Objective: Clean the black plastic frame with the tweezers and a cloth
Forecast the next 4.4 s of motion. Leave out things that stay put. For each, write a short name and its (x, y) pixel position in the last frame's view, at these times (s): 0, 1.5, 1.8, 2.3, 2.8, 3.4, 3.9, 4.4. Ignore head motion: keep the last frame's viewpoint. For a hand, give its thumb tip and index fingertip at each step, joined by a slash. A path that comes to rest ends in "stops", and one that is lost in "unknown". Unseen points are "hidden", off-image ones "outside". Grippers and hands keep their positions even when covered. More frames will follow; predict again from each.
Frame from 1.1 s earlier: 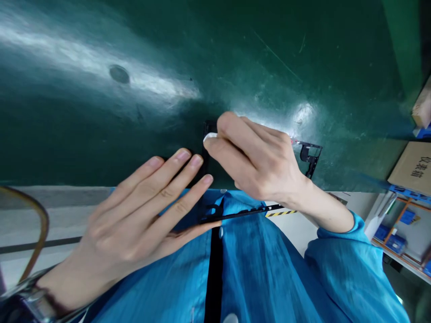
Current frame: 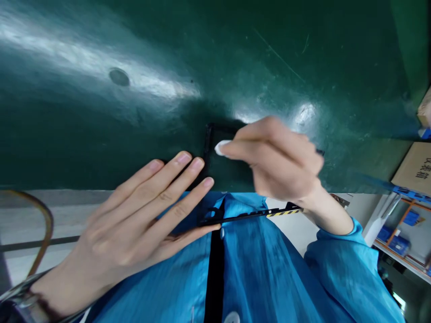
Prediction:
small white cloth: (222, 147) (222, 123) (225, 123) (227, 122) (228, 122) (228, 121) (230, 123) (229, 119)
left hand: (207, 216)/(208, 185) (191, 158)/(222, 135) (196, 159)/(217, 140) (195, 154)/(206, 142) (188, 155)/(209, 137) (200, 139)/(185, 143) (170, 140)/(145, 138) (137, 244)/(108, 194)
right hand: (245, 148)/(222, 147) (248, 119)/(224, 113) (242, 119)/(225, 115) (245, 121)/(224, 114) (244, 120)/(226, 115) (241, 119)/(222, 110) (241, 119)/(225, 109) (225, 124)/(222, 114)

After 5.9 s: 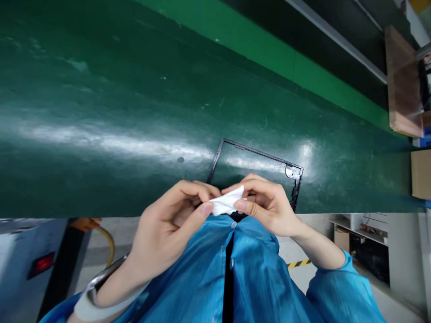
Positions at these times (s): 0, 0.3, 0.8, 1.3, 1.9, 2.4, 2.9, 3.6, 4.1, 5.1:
black plastic frame: (253, 184) (253, 184) (253, 184) (253, 184) (250, 177) (248, 176) stops
small white cloth: (226, 202) (220, 204) (215, 204) (229, 199) (225, 164) (211, 161) (212, 150) (216, 148) (214, 159) (213, 159)
left hand: (213, 201)/(207, 205) (212, 198)/(206, 198) (215, 213)/(209, 210) (219, 222)/(231, 214) (221, 215)/(217, 144) (217, 220)/(210, 152) (220, 212)/(206, 143) (217, 209)/(212, 145) (215, 212)/(211, 145) (208, 207)/(210, 146)
right hand: (235, 207)/(226, 197) (243, 200)/(224, 186) (234, 196)/(224, 196) (228, 208)/(218, 197) (240, 157)/(227, 163) (218, 147)/(207, 155) (216, 139)/(212, 148) (210, 143)/(207, 158) (214, 155)/(215, 169) (224, 146)/(222, 162)

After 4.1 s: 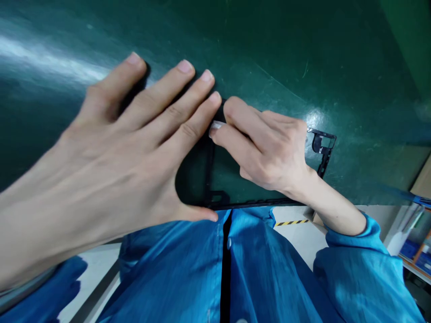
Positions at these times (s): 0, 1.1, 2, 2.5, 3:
small white cloth: (216, 126) (215, 125) (209, 152) (211, 130) (222, 123)
left hand: (216, 209)/(213, 97) (206, 200)/(211, 100) (209, 198)/(213, 99) unknown
right hand: (218, 119)/(216, 140) (239, 104)/(228, 131) (225, 134)/(226, 151) (223, 110)/(213, 128) (237, 117)/(222, 122)

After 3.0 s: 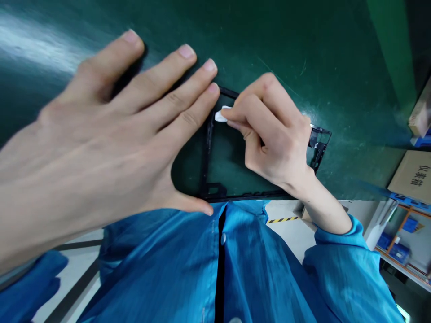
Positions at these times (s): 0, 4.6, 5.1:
black plastic frame: (260, 153) hidden (260, 170)
small white cloth: (222, 115) (220, 151) (236, 139)
right hand: (238, 109)/(220, 114) (229, 155)/(220, 156) (245, 140)/(240, 143)

